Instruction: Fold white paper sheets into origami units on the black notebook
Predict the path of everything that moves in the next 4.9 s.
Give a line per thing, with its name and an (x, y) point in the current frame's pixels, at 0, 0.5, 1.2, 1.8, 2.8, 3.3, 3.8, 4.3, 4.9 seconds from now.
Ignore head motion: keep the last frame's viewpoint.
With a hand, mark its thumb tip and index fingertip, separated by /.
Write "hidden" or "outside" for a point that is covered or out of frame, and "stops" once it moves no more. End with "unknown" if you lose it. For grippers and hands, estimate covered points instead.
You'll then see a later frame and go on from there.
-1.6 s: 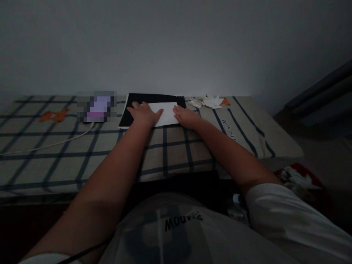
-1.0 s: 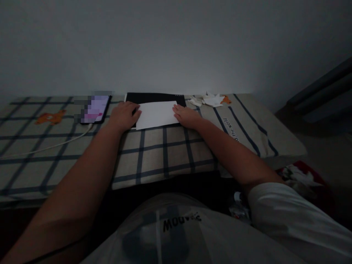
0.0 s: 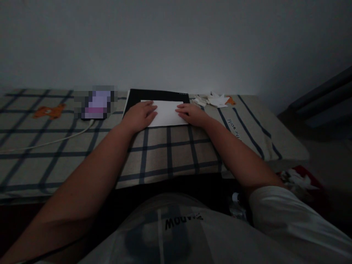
folded white paper sheet: (164, 113) (173, 120) (172, 115) (171, 116) (170, 118) (170, 118) (168, 117) (170, 121) (169, 122)
left hand: (156, 113)/(157, 107) (161, 120)/(166, 117) (153, 105)/(148, 94) (151, 105)/(152, 105) (151, 106)/(150, 108) (151, 106)/(149, 107) (151, 106)/(150, 107) (153, 108)/(150, 108) (152, 109)/(151, 109)
right hand: (179, 114)/(174, 112) (182, 111)/(178, 104) (184, 104)/(184, 103) (181, 101)/(186, 103) (181, 105)/(186, 106) (180, 104)/(185, 106) (179, 104)/(185, 107) (180, 102)/(186, 105) (180, 102)/(185, 103)

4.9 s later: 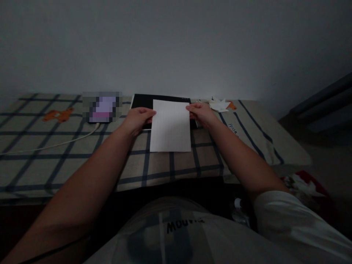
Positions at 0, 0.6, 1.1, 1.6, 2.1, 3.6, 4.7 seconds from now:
folded white paper sheet: (171, 125) (171, 126) (171, 126) (171, 124) (172, 121) (171, 120) (171, 118)
left hand: (155, 113)/(154, 113) (155, 113)/(154, 113) (156, 114)/(154, 113) (155, 112)/(153, 112) (155, 109)/(154, 110) (154, 108)/(153, 109) (152, 106)/(152, 107)
right hand: (182, 107)/(187, 108) (183, 107)/(189, 107) (186, 104)/(191, 107) (181, 103)/(190, 109) (180, 107)/(187, 112) (182, 114)/(186, 111) (181, 116)/(187, 114)

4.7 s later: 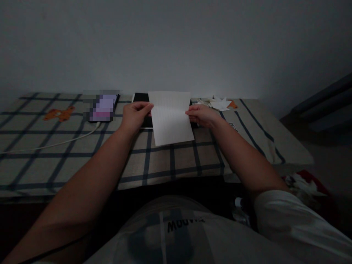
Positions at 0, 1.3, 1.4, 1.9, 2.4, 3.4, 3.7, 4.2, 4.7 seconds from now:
folded white paper sheet: (172, 117) (170, 114) (171, 111) (170, 104) (172, 107) (170, 102) (169, 100) (168, 100) (165, 96)

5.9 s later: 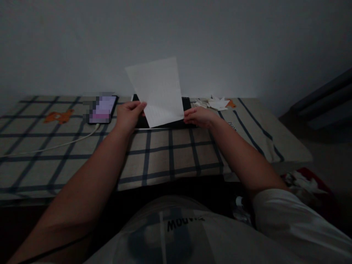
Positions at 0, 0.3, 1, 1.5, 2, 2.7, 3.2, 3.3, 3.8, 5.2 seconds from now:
folded white paper sheet: (159, 92) (162, 101) (166, 118) (163, 116) stops
left hand: (146, 104)/(144, 109) (150, 107)/(146, 111) (157, 113)/(158, 110) (167, 121)/(167, 114) (165, 115)/(165, 109) (166, 115)/(166, 111) (170, 115)/(168, 107) stops
right hand: (182, 121)/(183, 117) (182, 106)/(183, 108) (181, 116)/(178, 113) (179, 117)/(174, 113) (176, 121)/(170, 114) (173, 111)/(173, 110) (175, 102)/(174, 104) stops

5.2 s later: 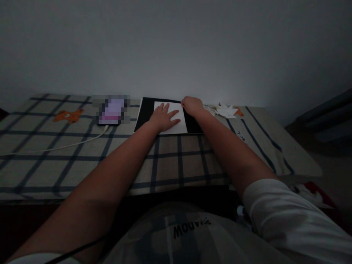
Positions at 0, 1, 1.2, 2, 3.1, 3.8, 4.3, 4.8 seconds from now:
right hand: (185, 104)/(183, 106) (185, 113)/(183, 115) (185, 115)/(184, 117) (185, 118)/(184, 120) (188, 127)/(187, 130) (188, 132)/(188, 135) (187, 122)/(187, 125) (185, 113)/(184, 115)

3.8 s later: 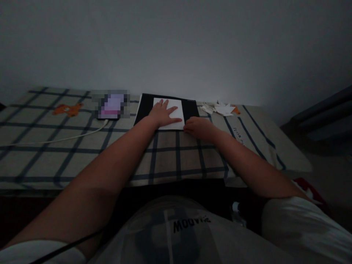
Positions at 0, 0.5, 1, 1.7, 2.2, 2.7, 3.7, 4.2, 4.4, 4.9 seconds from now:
right hand: (186, 129)/(186, 132) (185, 119)/(185, 122) (183, 110)/(182, 112) (183, 101)/(181, 103) (183, 99)/(182, 102) (180, 114)/(178, 109) (180, 116)/(176, 111) stops

